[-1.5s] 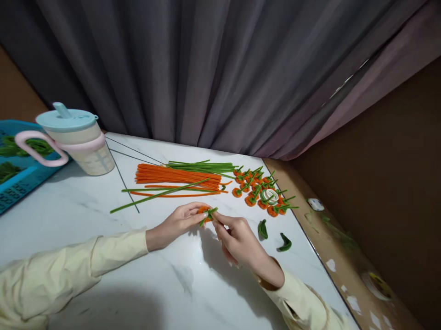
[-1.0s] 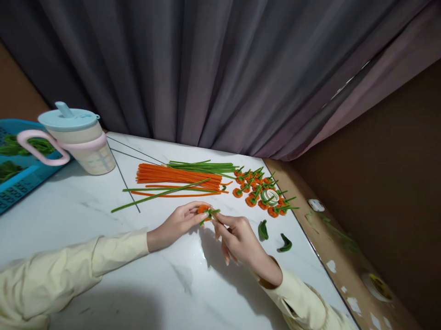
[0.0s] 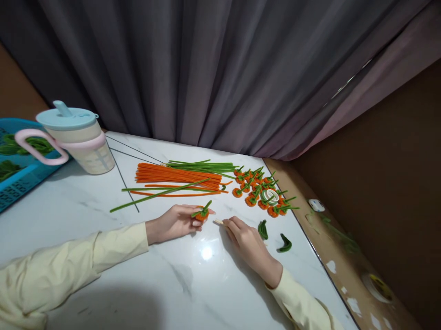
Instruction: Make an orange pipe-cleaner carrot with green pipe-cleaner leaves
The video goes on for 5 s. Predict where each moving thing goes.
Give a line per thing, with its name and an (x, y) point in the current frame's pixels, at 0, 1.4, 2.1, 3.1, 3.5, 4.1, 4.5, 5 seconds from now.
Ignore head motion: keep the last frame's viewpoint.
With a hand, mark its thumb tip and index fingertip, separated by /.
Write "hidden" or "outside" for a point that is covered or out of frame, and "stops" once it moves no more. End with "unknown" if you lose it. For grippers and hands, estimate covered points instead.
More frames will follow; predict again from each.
orange pipe-cleaner carrot with green leaves: (202, 214) (207, 220) (208, 221) (210, 223) (210, 223) (215, 219) (215, 217) (214, 221)
left hand: (201, 210)/(210, 212) (211, 220)/(213, 223) (211, 225)/(216, 228) (210, 226)/(221, 217) (207, 225)/(203, 221) (211, 219)/(211, 224) (214, 214)/(215, 217) (210, 220)/(214, 224)
right hand: (228, 225)/(223, 227) (220, 224)/(214, 228) (222, 224)/(219, 231) (217, 225)/(220, 223) (221, 230)/(219, 227) (220, 226)/(219, 228) stops

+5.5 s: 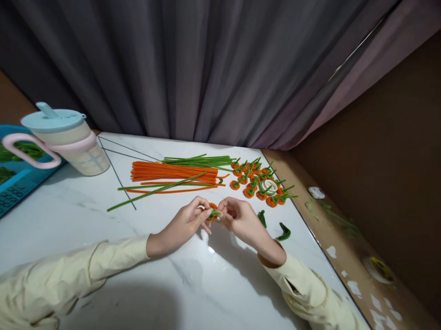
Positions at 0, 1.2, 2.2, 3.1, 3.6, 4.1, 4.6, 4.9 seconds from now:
orange pipe-cleaner carrot with green leaves: (214, 212) (212, 211) (212, 223) (211, 219) (216, 216) stops
left hand: (214, 209)/(209, 212) (215, 208)/(209, 211) (215, 217)/(211, 220) (215, 217)/(209, 219) (206, 217)/(215, 226) (211, 208)/(209, 216) stops
right hand: (217, 213)/(219, 215) (224, 212)/(222, 218) (227, 229)/(218, 227) (228, 225)/(222, 230) (222, 218)/(218, 227) (228, 222)/(217, 221) (227, 222)/(216, 218) (224, 219)/(217, 221)

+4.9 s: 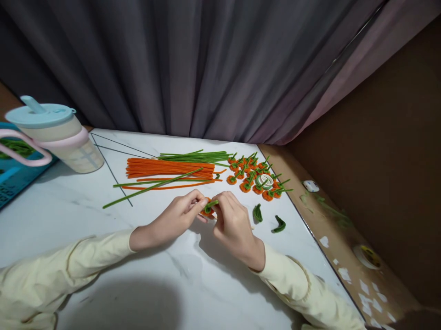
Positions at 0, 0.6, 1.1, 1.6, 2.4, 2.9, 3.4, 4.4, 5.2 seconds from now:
orange pipe-cleaner carrot with green leaves: (209, 208) (207, 201) (206, 203) (207, 207) (207, 210) (211, 206) (209, 214) (204, 221) (201, 223)
left hand: (209, 201)/(205, 210) (202, 205)/(208, 205) (203, 204)/(210, 204) (206, 201)/(203, 211) (211, 200)/(208, 214) (206, 213)/(208, 210) (204, 216)/(206, 219) (203, 220)/(203, 223) (197, 220)/(197, 224)
right hand: (220, 212)/(213, 214) (214, 205)/(215, 216) (222, 218)/(211, 214) (219, 219)/(211, 214) (218, 210)/(214, 209) (218, 209)/(217, 214) (215, 216)/(215, 223) (211, 222)/(207, 224) (207, 221)/(204, 225)

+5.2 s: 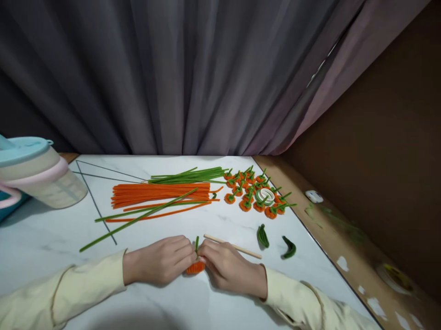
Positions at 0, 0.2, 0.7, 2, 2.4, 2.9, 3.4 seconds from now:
orange pipe-cleaner carrot with green leaves: (196, 264) (196, 268) (198, 270) (203, 264) (202, 265) (199, 262) (199, 255)
left hand: (191, 262)/(191, 265) (190, 264)/(193, 267) (193, 261)/(199, 269) (198, 259)/(198, 269) (196, 257)/(200, 266) (191, 262)/(203, 258) (190, 257)/(205, 240)
right hand: (203, 260)/(201, 266) (206, 265)/(202, 271) (208, 270)/(204, 271) (213, 263)/(204, 262) (213, 265)/(205, 261) (211, 264)/(207, 263) (207, 260)/(208, 262)

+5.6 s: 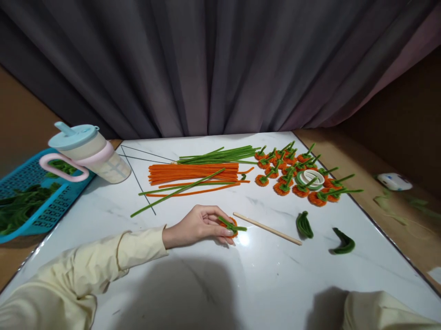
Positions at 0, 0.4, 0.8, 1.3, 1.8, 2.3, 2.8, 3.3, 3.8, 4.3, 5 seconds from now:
thin wooden stick: (267, 228) (267, 228) (267, 228) (267, 228) (267, 228) (267, 228) (267, 228) (242, 219) (251, 216) (253, 220) (256, 229)
left hand: (233, 234)/(232, 226) (232, 231)/(232, 224) (231, 228)/(227, 223) (231, 234)/(230, 231) (233, 245)/(230, 233) (232, 242)/(228, 237) (232, 240)/(228, 235) (231, 238)/(230, 229) (229, 234)/(223, 230) (230, 230)/(221, 229) (229, 224)/(223, 218)

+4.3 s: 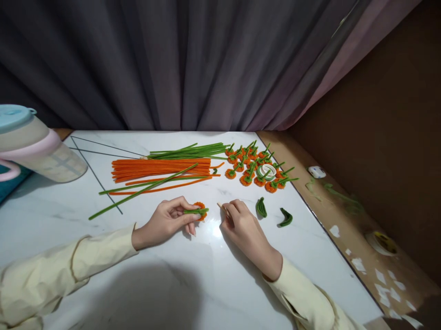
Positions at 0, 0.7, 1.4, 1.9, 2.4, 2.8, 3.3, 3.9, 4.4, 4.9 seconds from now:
orange pipe-cleaner carrot with green leaves: (199, 212) (199, 209) (199, 212) (200, 213) (200, 214) (200, 214) (201, 220) (204, 218) stops
thin wooden stick: (222, 208) (224, 215) (222, 249) (219, 259) (226, 250) hidden hidden hidden (212, 223) (219, 213)
left hand: (200, 216)/(193, 216) (200, 211)/(195, 207) (200, 217)/(194, 218) (200, 220)/(195, 221) (198, 224)/(198, 226) (199, 224)/(199, 228) (198, 231)/(201, 233) (206, 221)/(208, 219) (206, 223)/(207, 224) (206, 221)/(209, 220)
right hand: (230, 217)/(222, 213) (224, 217)/(218, 216) (207, 220)/(207, 221) (205, 223)/(207, 226) (207, 217)/(208, 228) (207, 218)/(206, 229) (206, 218)/(209, 234) (210, 218)/(211, 230) (213, 225)/(211, 230) (221, 210)/(220, 222)

